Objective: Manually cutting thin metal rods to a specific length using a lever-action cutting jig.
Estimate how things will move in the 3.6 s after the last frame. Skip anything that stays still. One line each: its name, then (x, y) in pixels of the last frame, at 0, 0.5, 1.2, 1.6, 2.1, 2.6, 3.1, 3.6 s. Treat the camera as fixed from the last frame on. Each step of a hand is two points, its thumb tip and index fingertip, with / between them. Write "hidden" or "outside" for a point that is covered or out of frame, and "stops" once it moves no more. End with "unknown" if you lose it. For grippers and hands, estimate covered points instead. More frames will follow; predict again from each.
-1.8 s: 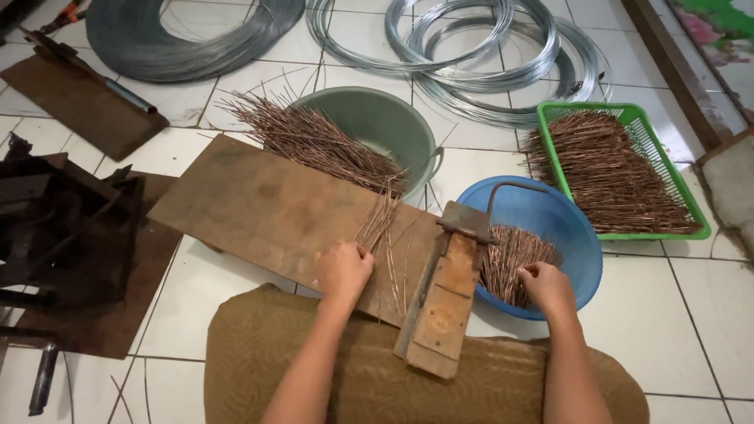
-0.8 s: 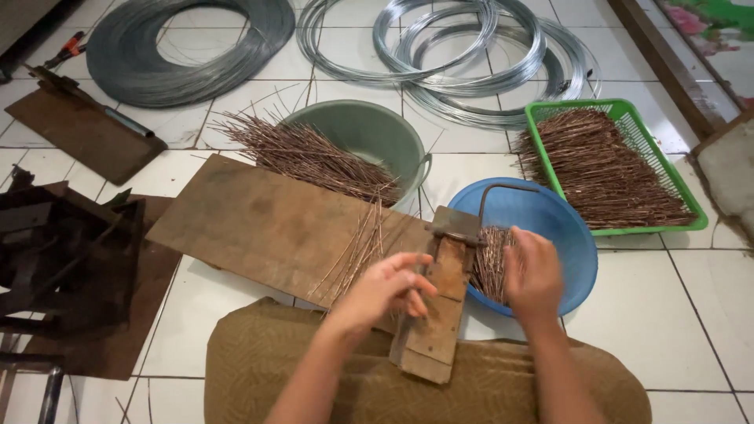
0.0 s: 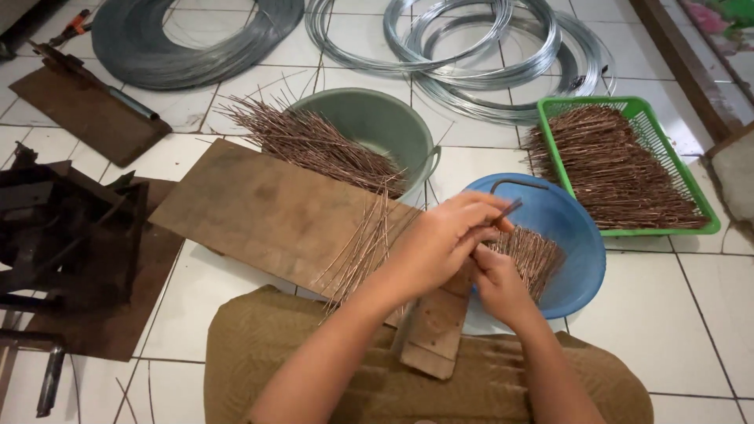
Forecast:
small bunch of copper rods: (481, 233) (491, 228) (494, 227) (518, 125) (484, 157) (471, 169) (474, 213) (474, 208)
left hand: (497, 234)/(505, 224) (489, 233)/(498, 225) (483, 223)/(488, 216) (517, 135)/(519, 119) (493, 153)/(492, 144) (478, 167)/(479, 162) (483, 205)/(483, 197) (467, 257)/(430, 215)
right hand: (467, 262)/(469, 272) (475, 271)/(466, 269) (471, 263)/(468, 264) (475, 191)/(472, 193) (464, 201)/(461, 198) (490, 184)/(479, 187) (482, 184)/(481, 178) (479, 189)/(481, 182)

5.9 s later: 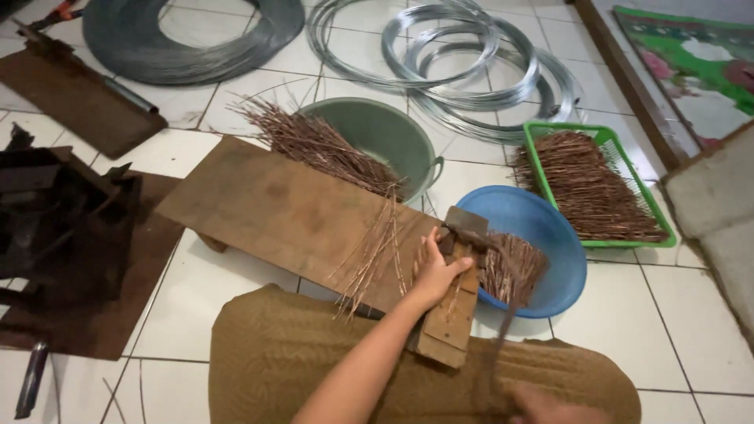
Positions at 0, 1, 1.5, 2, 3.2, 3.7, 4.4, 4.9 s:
small bunch of copper rods: (455, 289) (464, 256) (463, 267) (459, 219) hidden hidden hidden hidden
small bunch of copper rods: hidden hidden hidden hidden hidden (366, 240) (382, 241) (458, 259)
left hand: (473, 266)/(434, 232) (471, 248)/(437, 225) (469, 256)/(441, 231) (457, 241)/(445, 237) (375, 261)/(366, 257) (362, 252)/(358, 257) (384, 238)/(386, 237) (455, 275)/(464, 265)

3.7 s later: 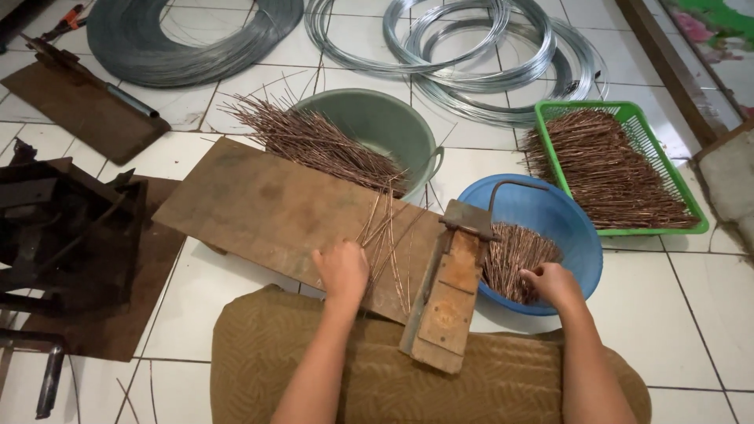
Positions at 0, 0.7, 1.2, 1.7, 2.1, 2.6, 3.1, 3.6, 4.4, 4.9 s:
small bunch of copper rods: (363, 239) (375, 242) (453, 261) (474, 265) (492, 227) (484, 231) (487, 233) (508, 177) (485, 174) (472, 212)
left hand: (359, 252)/(355, 257) (377, 240)/(380, 238) (449, 279)/(460, 267) (478, 262)/(494, 239) (506, 233)/(513, 215) (501, 236)/(508, 234) (502, 241)/(513, 235) (527, 177)/(525, 159) (492, 171)/(489, 162) (481, 209)/(479, 198)
right hand: (519, 273)/(532, 281) (519, 276)/(528, 276) (515, 253)/(531, 233) (472, 266)/(472, 256) (476, 269)/(464, 264) (472, 266)/(465, 261) (470, 267)/(464, 267) (486, 217)/(484, 225) (472, 199)/(466, 202) (479, 186)/(476, 179)

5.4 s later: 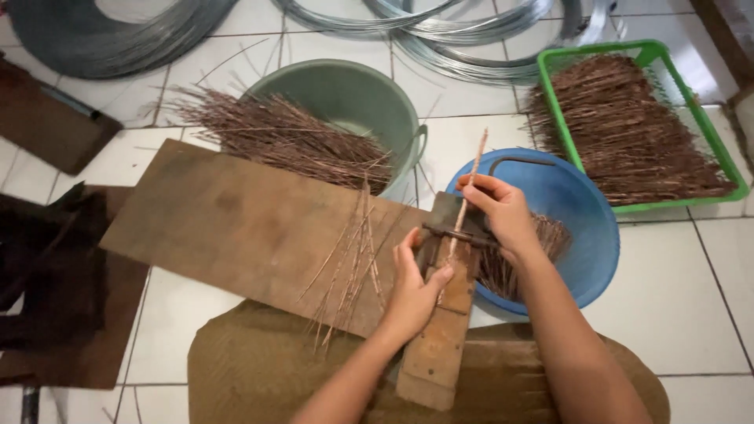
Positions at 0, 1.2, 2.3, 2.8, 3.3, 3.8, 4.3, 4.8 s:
small bunch of copper rods: (462, 214) (466, 220) (443, 304) (444, 290) (442, 291) (448, 287) (454, 225) (545, 241)
left hand: (453, 273)/(416, 229) (443, 268)/(410, 232) (459, 277)/(417, 235) (449, 274)/(414, 233) (449, 270)/(415, 233) (452, 273)/(418, 235) (440, 265)/(418, 239) (435, 264)/(431, 248)

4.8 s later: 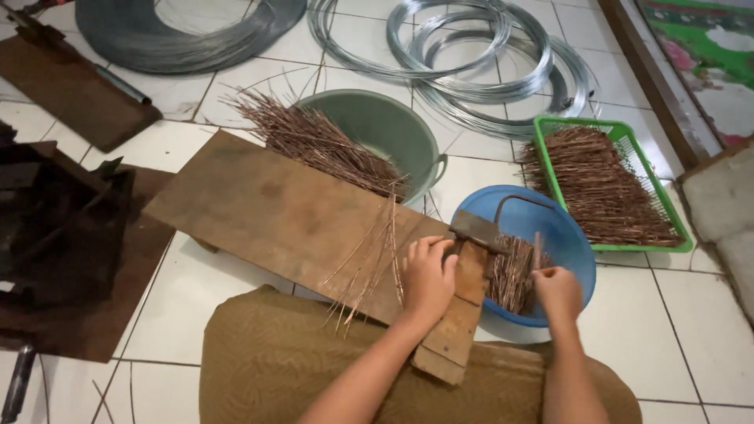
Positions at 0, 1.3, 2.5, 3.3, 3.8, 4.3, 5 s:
small bunch of copper rods: hidden (377, 237) (456, 227) (502, 239) (518, 223) (515, 169) (487, 223)
left hand: (454, 257)/(450, 245) (372, 251)/(370, 249) (465, 240)/(469, 226) (517, 248)/(521, 240) (523, 224)/(536, 217) (528, 170)/(527, 162) (496, 215)/(497, 211)
right hand: (531, 273)/(537, 277) (521, 277)/(524, 282) (513, 267)/(489, 270) (485, 270)/(482, 263) (498, 250)/(493, 243) (493, 208)/(492, 211) (506, 192)/(503, 186)

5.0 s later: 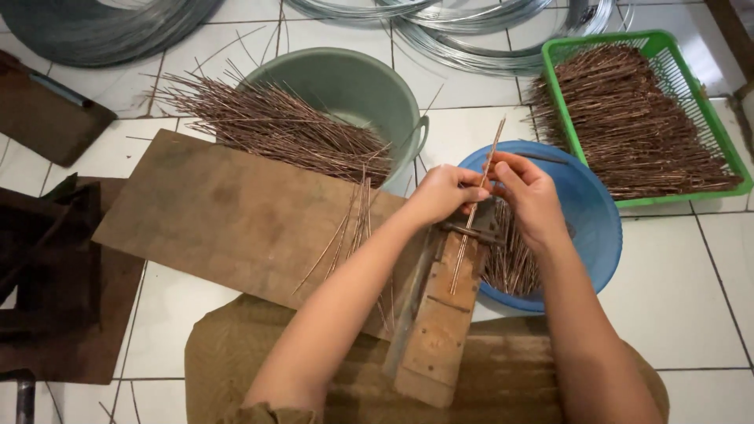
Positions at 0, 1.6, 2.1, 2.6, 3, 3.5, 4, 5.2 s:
bent metal jig lever: (518, 154) (533, 131) (582, 244) (515, 306) (550, 188) (512, 158) (501, 166) (501, 166)
small bunch of copper rods: (476, 205) (475, 214) (458, 285) (448, 301) (454, 296) (452, 287) (454, 291) (547, 220)
left hand: (486, 194)/(488, 189) (459, 270)/(411, 224) (446, 259)/(421, 233) (462, 278)/(411, 228) (463, 276)/(414, 230) (460, 273)/(412, 227) (465, 272)/(419, 229) (406, 269)/(401, 246)
right hand: (496, 166)/(493, 156) (589, 60)/(614, 60) (585, 394)/(597, 370) outside/(478, 422) (745, 176)/(731, 207) (541, 168)/(543, 150) (496, 243)/(498, 249) (536, 243)/(551, 231)

